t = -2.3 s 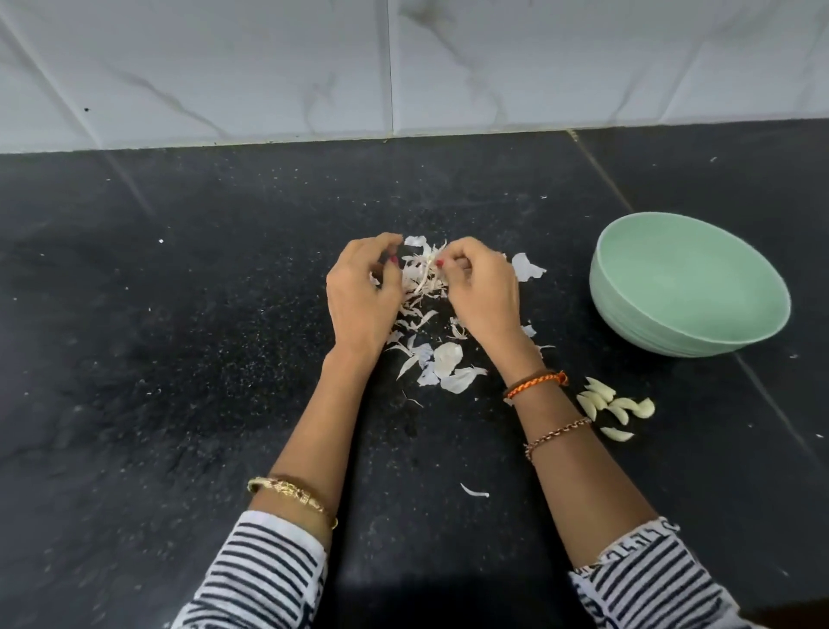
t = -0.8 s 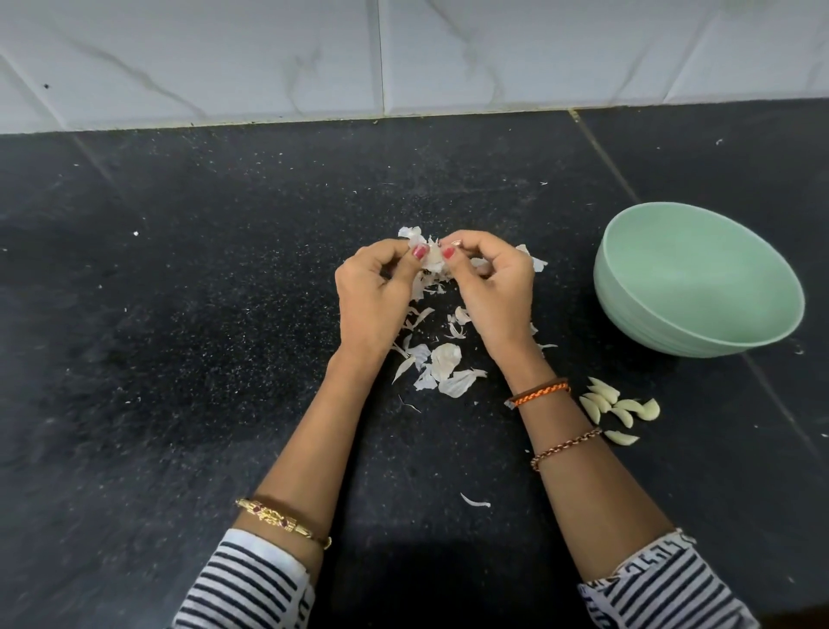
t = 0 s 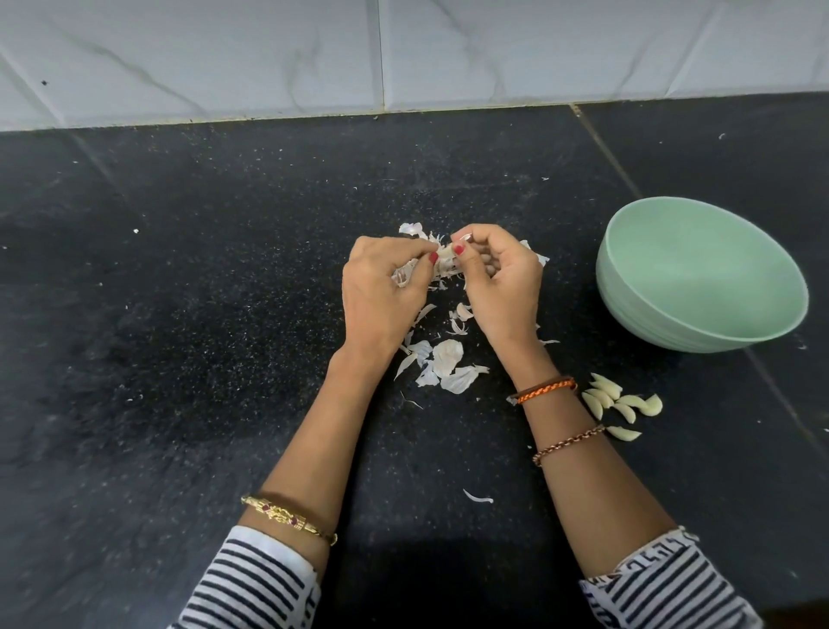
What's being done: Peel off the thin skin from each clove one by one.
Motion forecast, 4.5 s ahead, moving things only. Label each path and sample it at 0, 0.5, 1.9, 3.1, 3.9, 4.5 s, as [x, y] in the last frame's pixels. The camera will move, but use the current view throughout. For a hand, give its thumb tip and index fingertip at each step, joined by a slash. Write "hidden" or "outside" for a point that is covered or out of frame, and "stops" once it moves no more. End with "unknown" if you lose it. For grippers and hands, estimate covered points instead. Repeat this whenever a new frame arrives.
left hand: [428, 249]/[434, 242] [429, 260]/[429, 268] [434, 256]/[439, 257] [435, 270]/[407, 249] [435, 268]/[397, 237] [436, 264]/[446, 262]
right hand: [461, 242]/[452, 235] [451, 249]/[444, 246] [449, 267]/[449, 263] [446, 264]/[445, 244] [448, 263]/[443, 253] [462, 254]/[454, 242]

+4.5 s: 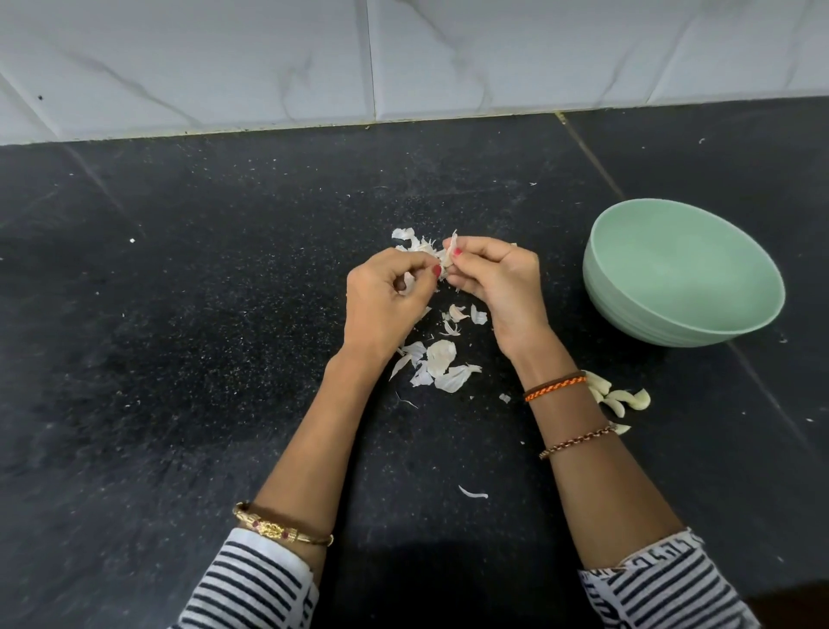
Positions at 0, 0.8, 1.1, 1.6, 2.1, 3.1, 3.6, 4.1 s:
small garlic clove: [444, 261] [439, 268] [443, 261] [439, 266] [425, 263] [439, 266] [436, 260] [445, 249]
left hand: [428, 267]/[438, 264] [425, 267]/[432, 278] [429, 264]/[437, 263] [429, 270]/[433, 274] [427, 262]/[429, 275] [435, 257]/[443, 276] [427, 255]/[440, 273] [433, 268]/[427, 297]
right hand: [453, 257]/[445, 245] [444, 259]/[437, 247] [447, 254]/[441, 248] [441, 258]/[437, 255] [455, 247]/[453, 245] [434, 268]/[439, 261] [433, 259]/[437, 251] [452, 247]/[449, 228]

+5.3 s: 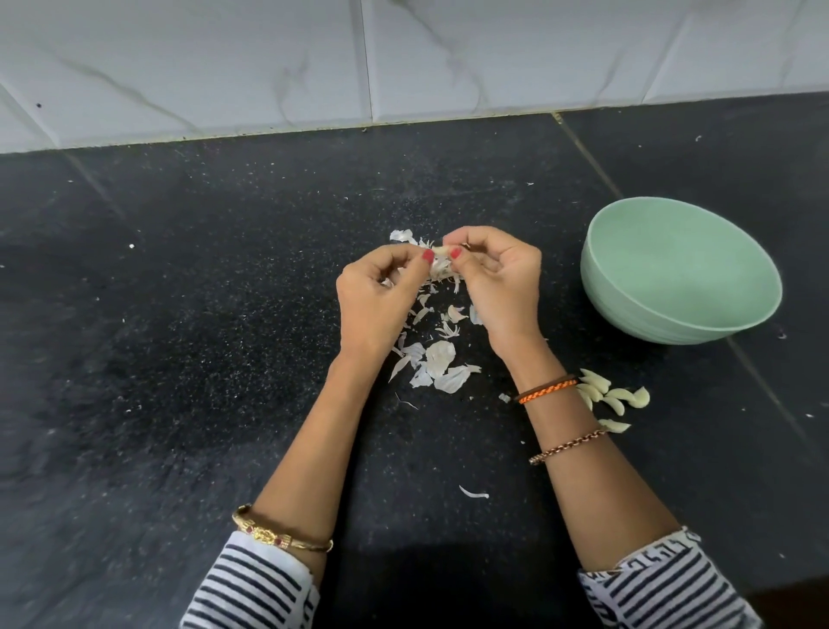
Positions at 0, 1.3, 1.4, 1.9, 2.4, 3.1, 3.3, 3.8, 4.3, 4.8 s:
small garlic clove: [442, 252] [450, 263] [449, 259] [439, 271] [434, 282] [444, 262] [445, 266] [449, 255] [437, 257] [429, 267]
left hand: [425, 251]/[433, 258] [390, 244]/[402, 262] [427, 252]/[429, 283] [429, 277]/[433, 285] [423, 287]/[420, 304] [440, 264]/[443, 254] [437, 265]/[438, 270] [415, 256]/[414, 299] [427, 260]/[436, 256] [418, 270]/[422, 272]
right hand: [452, 249]/[444, 238] [448, 267]/[459, 221] [450, 261]/[452, 225] [442, 267]/[442, 233] [434, 276]/[424, 252] [440, 271]/[441, 255] [443, 264]/[440, 260] [457, 247]/[448, 239] [446, 256]/[445, 238] [438, 268]/[432, 248]

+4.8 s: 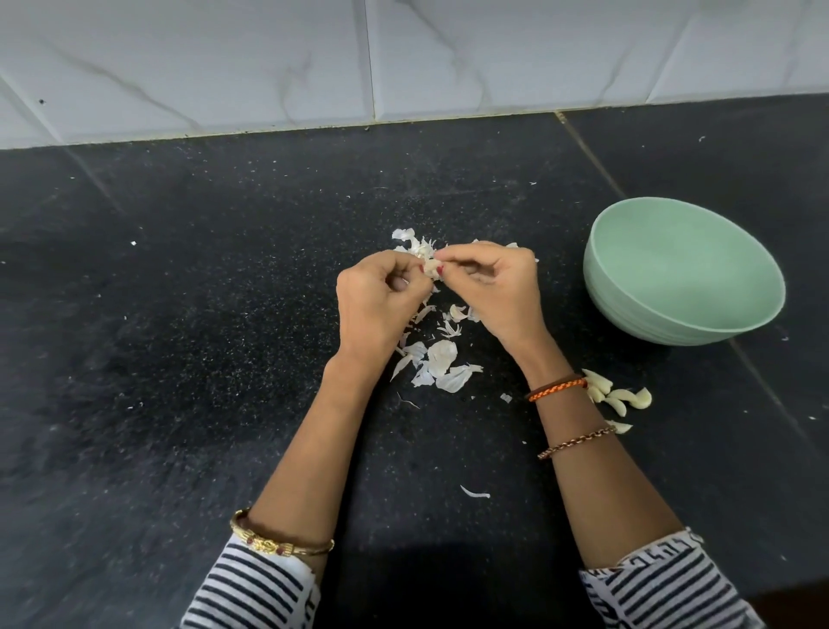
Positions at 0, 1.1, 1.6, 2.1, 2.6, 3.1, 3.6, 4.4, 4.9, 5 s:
small garlic clove: [431, 266] [440, 260] [442, 253] [440, 265] [442, 278] [446, 278] [439, 287] [445, 275] [441, 283] [440, 282]
left hand: [421, 269]/[425, 271] [431, 265]/[439, 255] [432, 277]/[433, 283] [429, 267]/[434, 261] [427, 275]/[436, 274] [433, 280]/[443, 276] [427, 291]/[437, 296] [439, 277]/[437, 261] [429, 283]/[429, 281] [432, 281]/[429, 277]
right hand: [441, 267]/[435, 247] [448, 256]/[439, 244] [450, 252]/[438, 239] [449, 264]/[438, 260] [450, 267]/[444, 263] [457, 264]/[449, 266] [454, 268]/[444, 276] [455, 259]/[449, 259] [452, 264]/[447, 269] [453, 263]/[447, 267]

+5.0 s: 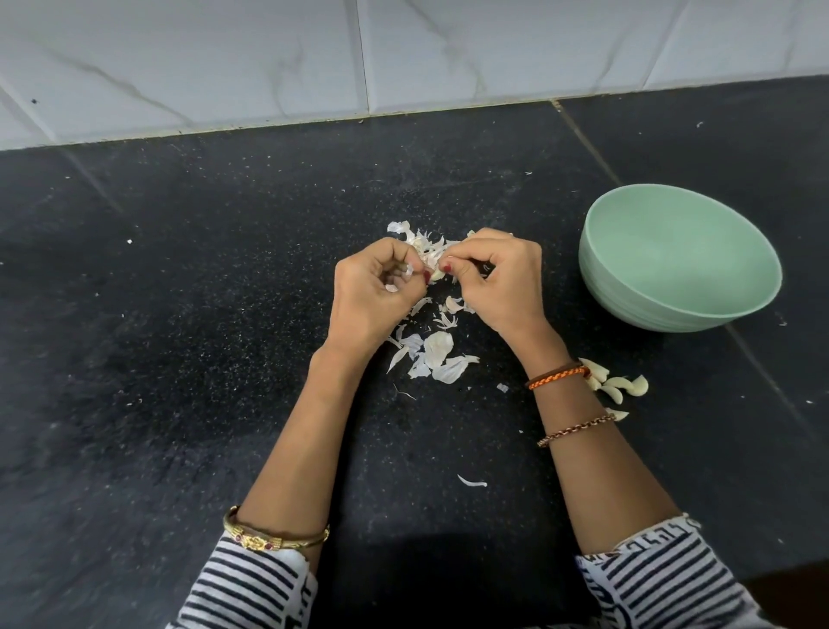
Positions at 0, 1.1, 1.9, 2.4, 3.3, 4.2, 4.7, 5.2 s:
small garlic clove: [435, 274] [434, 243] [435, 254] [418, 248] [437, 235] [544, 328] [616, 382] [603, 397]
left hand: [427, 273]/[423, 268] [419, 254]/[436, 254] [424, 251]/[433, 256] [404, 238]/[411, 269] [402, 239]/[393, 282] [428, 288]/[446, 278] [434, 290]/[455, 266] [361, 284]/[394, 241]
right hand: [448, 255]/[442, 258] [444, 245]/[441, 235] [443, 250]/[432, 251] [451, 246]/[431, 238] [453, 226]/[441, 229] [555, 322]/[544, 312] [624, 382]/[608, 363] [498, 282]/[463, 258]

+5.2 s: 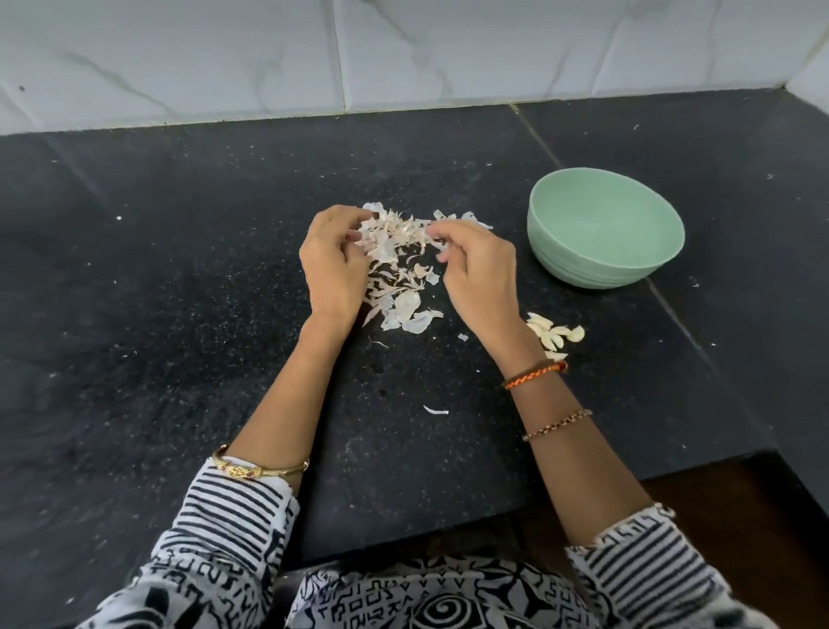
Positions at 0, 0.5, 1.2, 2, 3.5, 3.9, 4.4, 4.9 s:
small garlic clove: hidden hidden [335, 269] [381, 216] [377, 218] [386, 223] [371, 225] [371, 226]
left hand: [340, 251]/[368, 214] [313, 243]/[333, 209] [299, 256]/[319, 217] [371, 221]/[379, 212] [370, 217]/[378, 221] [344, 234]/[356, 242] [364, 228]/[373, 223] [366, 233]/[373, 225]
right hand: [457, 245]/[428, 226] [389, 220]/[372, 207] [328, 260]/[330, 259] [381, 218]/[382, 205] [382, 214]/[378, 225] [387, 226]/[386, 235] [379, 223]/[371, 212] [383, 220]/[374, 208]

